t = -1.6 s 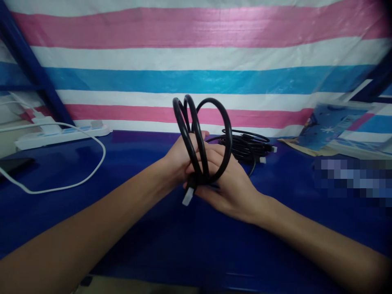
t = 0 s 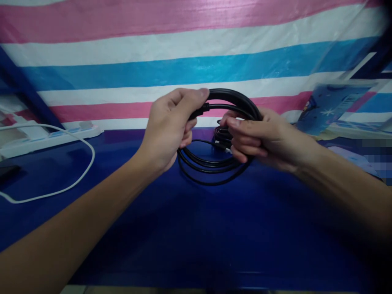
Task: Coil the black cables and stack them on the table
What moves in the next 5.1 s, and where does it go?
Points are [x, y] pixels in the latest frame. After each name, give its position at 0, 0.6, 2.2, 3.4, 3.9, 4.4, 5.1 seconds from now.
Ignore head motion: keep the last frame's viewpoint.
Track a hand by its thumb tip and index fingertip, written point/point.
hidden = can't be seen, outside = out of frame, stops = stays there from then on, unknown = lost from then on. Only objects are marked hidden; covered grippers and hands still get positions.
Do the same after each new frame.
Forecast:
black HDMI cable: [218, 136] [228, 151] [218, 151] [204, 146] [175, 146] [225, 143] [223, 140]
left hand: [207, 95]/[203, 107] [226, 132]/[226, 133] [208, 103]/[209, 92] unknown
right hand: [224, 124]/[223, 125] [225, 131]/[224, 127] [219, 143]/[214, 178] [201, 205]/[190, 191] [204, 179]/[186, 179] [214, 159]/[217, 173] [227, 124]/[228, 127]

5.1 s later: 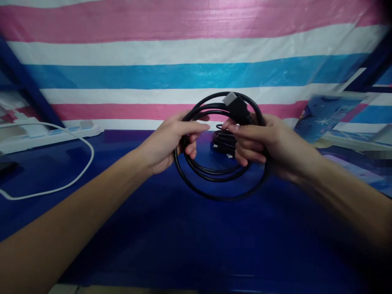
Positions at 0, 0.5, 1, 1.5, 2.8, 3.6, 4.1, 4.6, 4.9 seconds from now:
black HDMI cable: [220, 146] [230, 156] [227, 163] [243, 167] [225, 146] [215, 153] [204, 163] [214, 155] [214, 163]
left hand: [210, 124]/[208, 122] [237, 150]/[240, 130] [240, 195]/[206, 189] [265, 174]/[246, 179] [234, 162]/[220, 162] [212, 148]/[210, 150] [207, 176]/[215, 190] [209, 146]/[211, 148] [214, 170]/[215, 177]
right hand: [224, 132]/[225, 134] [242, 134]/[234, 127] [230, 142]/[218, 139] [243, 134]/[233, 138] [227, 164]/[228, 166] [219, 157]/[229, 165] [213, 158]/[227, 170] [219, 148]/[215, 148] [221, 158]/[218, 155]

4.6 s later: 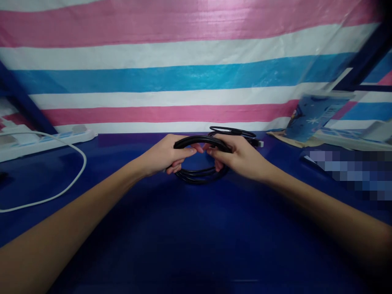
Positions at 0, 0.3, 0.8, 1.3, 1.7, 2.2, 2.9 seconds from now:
black HDMI cable: [202, 159] [199, 169] [211, 214] [226, 181] [212, 158] [218, 140] [223, 139]
left hand: [198, 150]/[201, 151] [200, 176]/[201, 183] [183, 287]/outside [206, 187]/[212, 200] [204, 165]/[205, 140] [182, 160]/[193, 144] [186, 162]/[194, 157]
right hand: [208, 151]/[204, 152] [209, 162]/[206, 160] [242, 257]/[231, 260] [214, 196]/[233, 201] [218, 169]/[242, 175] [218, 128]/[229, 138] [229, 117]/[226, 111]

